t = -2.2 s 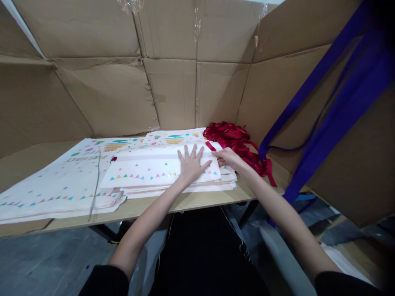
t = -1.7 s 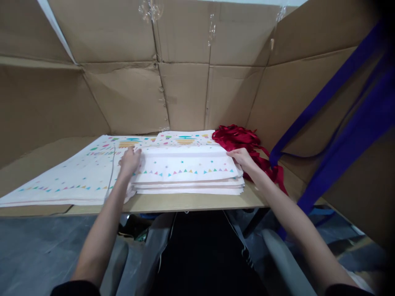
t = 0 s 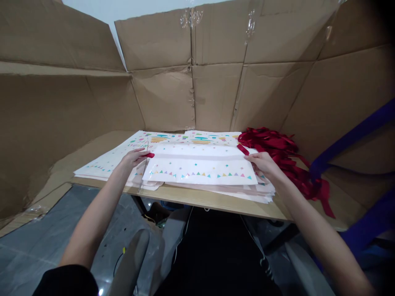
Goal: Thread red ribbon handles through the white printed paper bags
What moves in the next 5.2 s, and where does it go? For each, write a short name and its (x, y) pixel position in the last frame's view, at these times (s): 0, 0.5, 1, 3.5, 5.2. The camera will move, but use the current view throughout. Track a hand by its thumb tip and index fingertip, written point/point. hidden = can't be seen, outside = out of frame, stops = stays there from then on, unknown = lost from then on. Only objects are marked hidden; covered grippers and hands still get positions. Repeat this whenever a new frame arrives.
white printed paper bag: (199, 164) (207, 164) (208, 162) (201, 162) hidden
right hand: (240, 156)/(250, 162) (250, 156)/(253, 157) (251, 156)/(258, 156) (252, 156)/(258, 156) unknown

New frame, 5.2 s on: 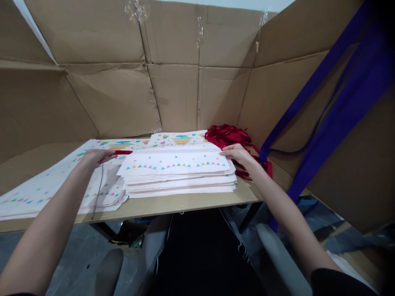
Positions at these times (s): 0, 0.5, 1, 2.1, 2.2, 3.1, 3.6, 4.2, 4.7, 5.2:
white printed paper bag: hidden (174, 154) (178, 162) (182, 163) (183, 163) (183, 165) (183, 165) (183, 165) hidden hidden
red ribbon handle: hidden (122, 152) (127, 156) (135, 157) (130, 162) (130, 162) (130, 162) hidden hidden hidden
white printed paper bag: (59, 181) (59, 181) (59, 181) (59, 181) (59, 181) (57, 186) (93, 150) (150, 135) (165, 162) (168, 163)

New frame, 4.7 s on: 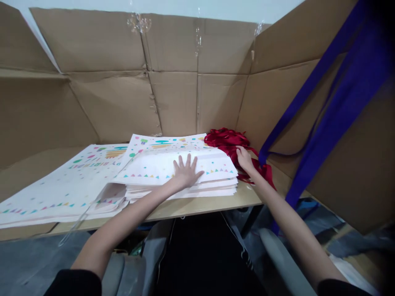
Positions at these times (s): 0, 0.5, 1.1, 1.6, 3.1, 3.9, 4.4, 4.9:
white printed paper bag: (167, 167) (169, 167) (172, 168) (168, 165) (177, 166) stops
red ribbon handle: hidden hidden (253, 154) (251, 127) (170, 118) (184, 146) (180, 152) (181, 151)
long metal threading wire: (83, 215) (83, 215) (83, 215) (83, 215) (83, 215) (83, 215) (83, 215) (82, 202)
left hand: (204, 170)/(196, 157) (225, 174)/(212, 159) (222, 167)/(215, 154) (220, 148)/(220, 148) (135, 102)/(144, 98) (125, 126)/(123, 121) (155, 122)/(157, 121) (166, 133)/(168, 128)
right hand: (235, 151)/(233, 148) (243, 162)/(244, 161) (248, 158)/(252, 154) (238, 113)/(238, 114) (198, 133)/(198, 137) (272, 122)/(271, 120) (184, 128)/(180, 129) (97, 204)/(99, 208)

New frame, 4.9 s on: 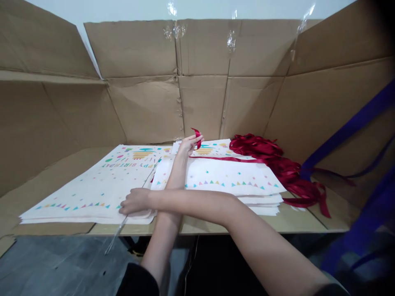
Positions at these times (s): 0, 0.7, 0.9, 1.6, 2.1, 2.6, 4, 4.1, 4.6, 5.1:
white printed paper bag: (216, 176) (216, 176) (216, 176) (216, 176) (216, 176) (216, 176) (216, 176) (216, 176) (216, 176) (196, 177)
red ribbon handle: (213, 159) (215, 155) (215, 154) (219, 154) (219, 154) (220, 154) (223, 148) (224, 147) (241, 148) (242, 156)
long metal threading wire: (128, 214) (236, 127) (271, 146) (277, 149) (279, 151) (289, 153) (281, 176) (287, 179) (310, 184) (367, 165)
right hand: (127, 207)/(128, 212) (195, 133)/(184, 128) (225, 135)/(212, 127) (234, 137)/(220, 131) (231, 139)/(220, 134) (233, 141)/(223, 142) (231, 146)/(225, 142) (228, 144)/(226, 140) (242, 140)/(238, 140) (256, 145)/(255, 148)

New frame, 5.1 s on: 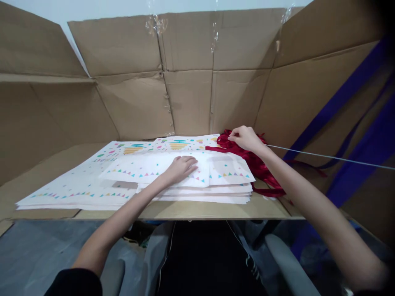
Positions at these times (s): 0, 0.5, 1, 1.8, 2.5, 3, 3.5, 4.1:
white printed paper bag: (156, 167) (153, 168) (150, 168) (147, 169) (145, 169) (141, 169) (141, 169) (147, 169)
red ribbon handle: (217, 149) (204, 154) (201, 153) (195, 156) (199, 153) (209, 157) (207, 160) (205, 161)
long metal threading wire: (315, 155) (292, 191) hidden hidden hidden (280, 169) (270, 161) (266, 154)
left hand: (197, 167)/(200, 162) (198, 167)/(202, 160) (198, 160)/(202, 158) (203, 165)/(202, 157) (197, 159)/(200, 161) (196, 159)/(198, 159) (198, 160)/(199, 158) (195, 166)/(200, 158)
right hand: (229, 138)/(228, 142) (203, 155)/(207, 155) (199, 153)/(207, 152) (194, 158)/(200, 156) (196, 155)/(203, 157) (210, 157)/(211, 159) (206, 161)/(206, 161) (205, 161)/(205, 161)

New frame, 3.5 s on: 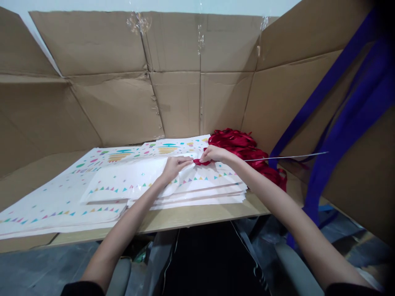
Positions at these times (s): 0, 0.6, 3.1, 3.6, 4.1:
red ribbon handle: (202, 162) (201, 163) (217, 169) (217, 169) (206, 169)
long metal threading wire: (262, 159) (259, 152) (235, 157) (219, 161) (190, 164)
left hand: (193, 163)/(194, 160) (190, 169)/(195, 160) (192, 178)/(194, 164) stops
right hand: (202, 163)/(202, 162) (200, 163)/(200, 163) (277, 148)/(274, 147) (253, 157)/(253, 156) (191, 164)/(189, 166)

